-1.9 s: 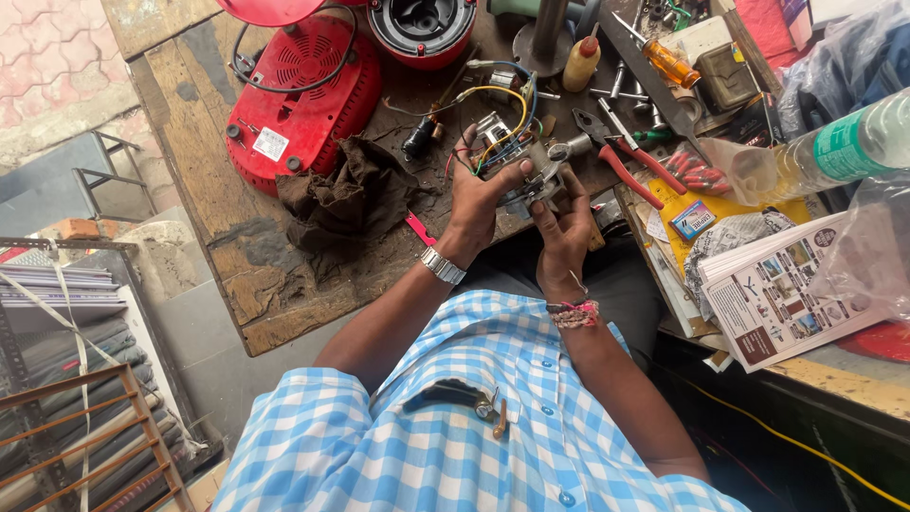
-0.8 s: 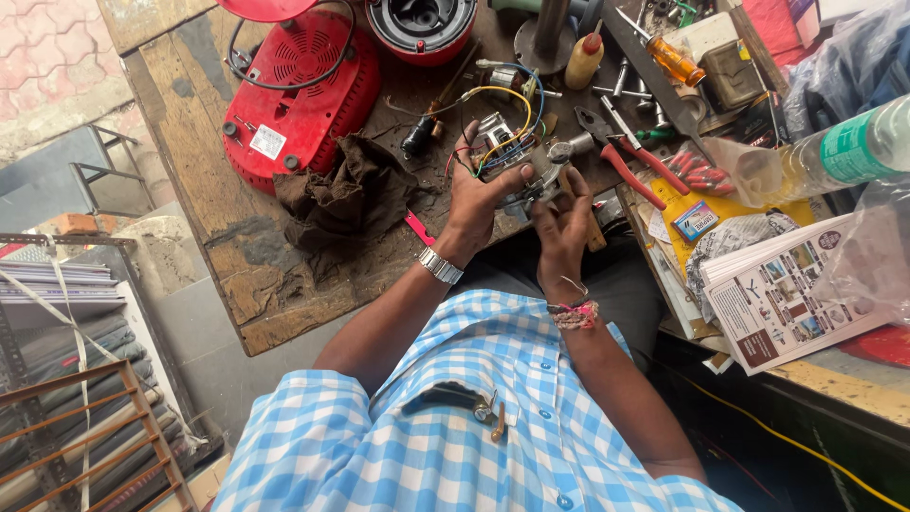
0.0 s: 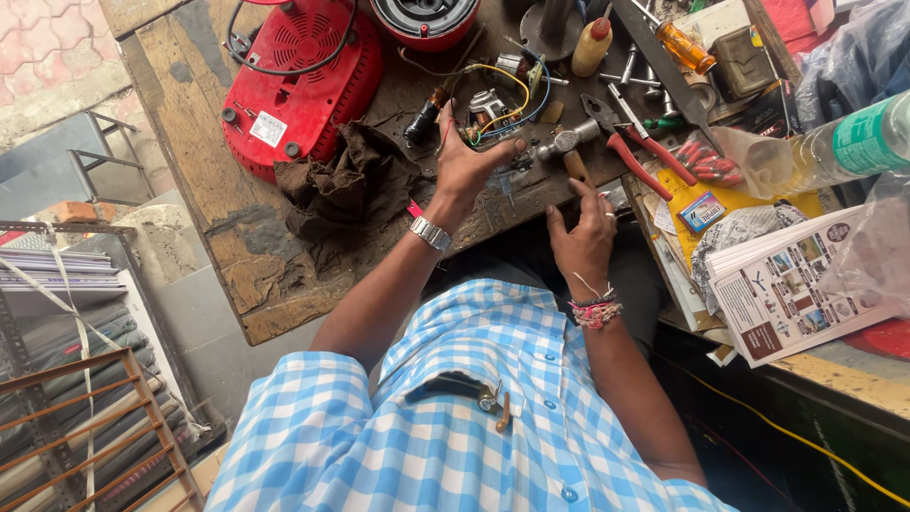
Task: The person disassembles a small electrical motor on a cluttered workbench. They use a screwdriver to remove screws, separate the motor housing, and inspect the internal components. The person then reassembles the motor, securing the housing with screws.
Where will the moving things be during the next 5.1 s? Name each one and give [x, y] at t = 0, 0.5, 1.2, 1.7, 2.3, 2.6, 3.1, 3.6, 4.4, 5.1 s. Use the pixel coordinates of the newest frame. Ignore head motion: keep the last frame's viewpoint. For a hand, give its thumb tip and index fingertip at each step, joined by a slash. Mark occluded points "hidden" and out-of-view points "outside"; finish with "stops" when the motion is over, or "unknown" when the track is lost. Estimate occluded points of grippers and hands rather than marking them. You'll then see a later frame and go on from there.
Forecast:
small electric motor with coloured wires: [496, 128] [501, 142] [497, 138] [510, 144] [523, 164] stops
oil bottle with red nozzle cap: [591, 47] [591, 47] [592, 45] [653, 92] [671, 124] [649, 133] [619, 135] [618, 134] [617, 135] [672, 135]
left hand: [518, 151]/[451, 104] [520, 178]/[457, 92] [519, 172]/[449, 94] [528, 177]/[459, 92] [529, 201]/[479, 118] [538, 208]/[496, 125] [539, 214]/[497, 124] [539, 216]/[494, 124] [537, 216]/[493, 124] [535, 212]/[488, 118]
right hand: [548, 209]/[574, 180] [585, 203]/[598, 184] [576, 62]/[608, 34] [629, 107]/[681, 73] [657, 132]/[711, 106] [626, 140]/[680, 95] [590, 145]/[635, 92] [591, 141]/[636, 91] [588, 141]/[631, 93] [661, 137]/[711, 107]

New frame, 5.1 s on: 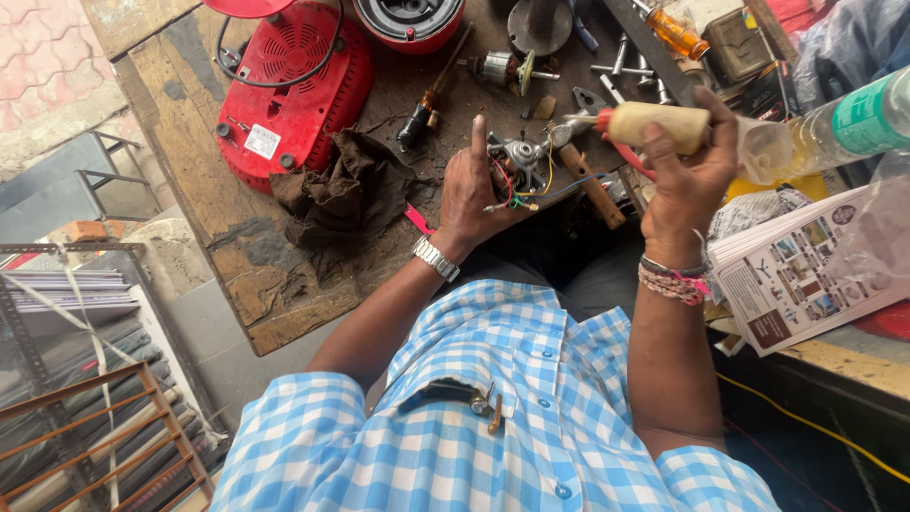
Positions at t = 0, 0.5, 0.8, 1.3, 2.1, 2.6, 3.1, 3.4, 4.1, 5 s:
small electric motor with coloured wires: [519, 164] [486, 138] [489, 142] [488, 144] [460, 154] [459, 153] [460, 149] [476, 146] [455, 132] [485, 148]
oil bottle with red nozzle cap: [654, 127] [595, 205] [572, 204] [548, 197] [514, 202] [511, 202] [624, 173] [645, 108] [567, 68] [567, 68]
left hand: [529, 209]/[473, 119] [515, 145]/[425, 93] [516, 146]/[430, 98] [514, 151]/[431, 103] [474, 166]/[418, 105] [473, 165]/[419, 106] [481, 164]/[415, 102] [513, 187]/[412, 101] [447, 137]/[415, 92] [487, 178]/[432, 79]
right hand: [648, 127]/[698, 93] [589, 211]/[634, 182] [565, 208]/[601, 182] [540, 198]/[571, 176] [501, 212]/[531, 181] [501, 209]/[531, 178] [636, 181]/[656, 182] [623, 125]/[674, 86] [517, 171]/[535, 130] [513, 207]/[514, 160]

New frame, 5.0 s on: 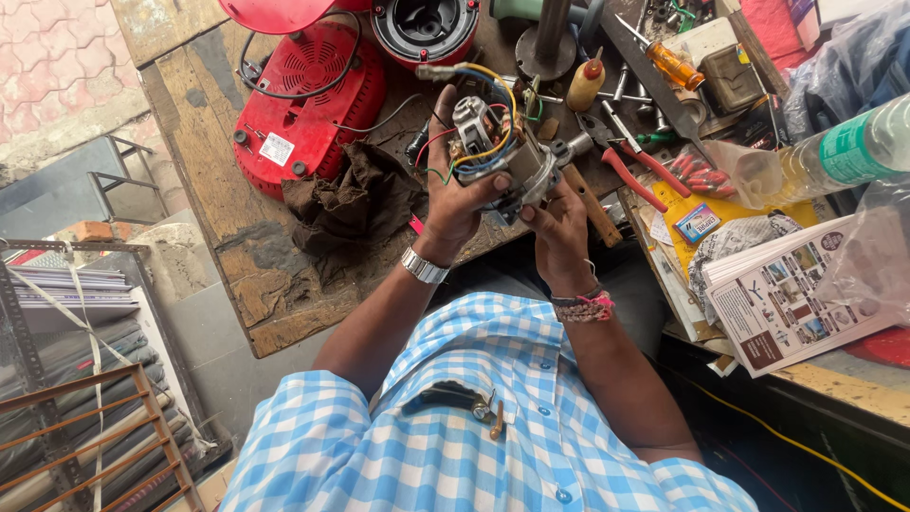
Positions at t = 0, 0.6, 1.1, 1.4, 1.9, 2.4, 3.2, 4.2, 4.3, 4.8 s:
left hand: [503, 181]/[453, 86] [509, 190]/[458, 92] [503, 181]/[458, 82] [500, 176]/[455, 81] [505, 182]/[460, 84] [508, 180]/[466, 83] [491, 201]/[483, 97] [478, 190]/[500, 143] [479, 201]/[476, 115] [487, 199]/[475, 97]
right hand: [526, 211]/[527, 168] [527, 218]/[536, 166] [519, 212]/[543, 153] [523, 215]/[547, 163] [556, 193]/[541, 162] [560, 190]/[555, 160] [558, 212]/[534, 184] [498, 225]/[536, 185] [500, 229]/[534, 189] [503, 226]/[539, 181]

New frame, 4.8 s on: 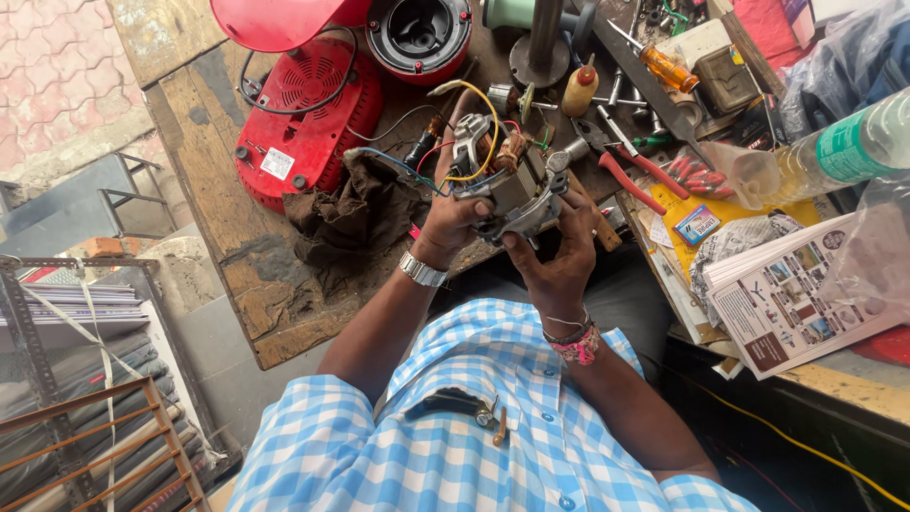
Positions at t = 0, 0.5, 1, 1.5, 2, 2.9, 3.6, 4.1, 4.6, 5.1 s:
small electric motor with coloured wires: [502, 178] [521, 196] [531, 212] [533, 214] [515, 186] [471, 184] [469, 176] stops
dark brown rag: [351, 213] [351, 213] [351, 213] [351, 213] [351, 213] [351, 213] [355, 206] [426, 161] [413, 201] [359, 203]
left hand: [485, 209]/[471, 109] [531, 252]/[465, 116] [545, 270]/[488, 143] [539, 274]/[490, 133] [526, 232]/[469, 109] [484, 161]/[445, 157] [390, 223]/[361, 173] [427, 203]/[418, 172] [391, 198]/[403, 197] [439, 202]/[405, 155]
right hand: [502, 235]/[536, 189] [519, 239]/[529, 193] [511, 253]/[516, 208] [531, 233]/[537, 184] [536, 244]/[542, 187] [507, 222]/[541, 184] [501, 235]/[513, 204] [429, 205]/[414, 195] [414, 222]/[399, 214] [593, 171]/[600, 148]

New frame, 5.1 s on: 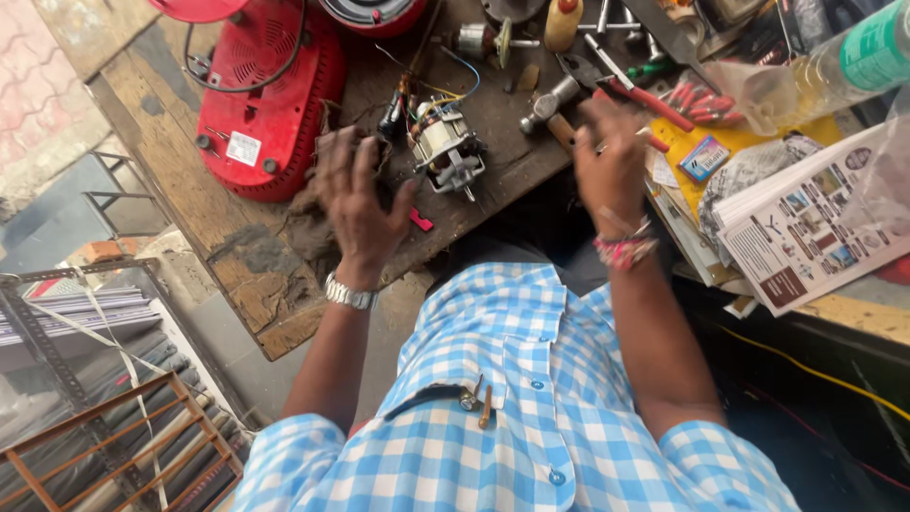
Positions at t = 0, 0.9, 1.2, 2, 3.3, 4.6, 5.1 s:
small electric motor with coloured wires: [445, 148] [449, 133] [453, 131] [451, 134] [451, 126] [455, 124] [455, 117]
dark brown rag: [324, 199] [335, 177] stops
T-shaped socket wrench with green handle: [619, 74] [569, 107] [526, 142] [503, 156] [502, 141] [487, 170] [490, 179]
left hand: [416, 184]/[372, 138] [484, 150]/[471, 82] [481, 155]/[457, 67] [458, 166]/[461, 75] [463, 142]/[471, 61] [470, 112]/[466, 41] [474, 106]/[472, 36]
right hand: [580, 131]/[585, 104] [579, 114]/[582, 110] [530, 145]/[532, 136] [515, 149]/[509, 146] [518, 158]/[496, 149] [496, 191]/[491, 189] [502, 177]/[495, 166]

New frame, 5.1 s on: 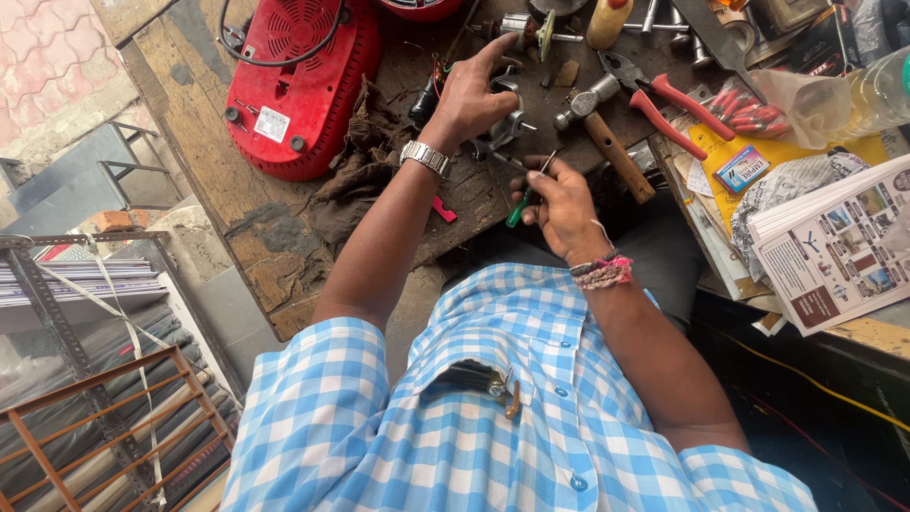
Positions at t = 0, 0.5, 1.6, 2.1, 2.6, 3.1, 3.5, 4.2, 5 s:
small electric motor with coloured wires: [486, 111] [484, 112] [485, 121] [485, 118] [483, 118] [480, 120] [480, 129] stops
T-shaped socket wrench with green handle: [525, 176] [524, 167] [552, 124] [543, 134] [538, 128] [536, 128] [573, 157] [581, 202] [583, 219]
left hand: [507, 101]/[510, 29] [506, 101]/[508, 30] [491, 129]/[500, 53] [493, 134]/[503, 53] [495, 135]/[502, 54] [490, 140]/[498, 57] [477, 162]/[503, 66] [494, 157]/[511, 81] [480, 160]/[506, 93]
right hand: [530, 175]/[524, 164] [535, 159]/[525, 153] [556, 119]/[546, 110] [538, 137]/[532, 125] [545, 122]/[534, 116] [543, 115]/[534, 110] [569, 173]/[553, 163] [573, 215]/[563, 203] [576, 230]/[566, 220]

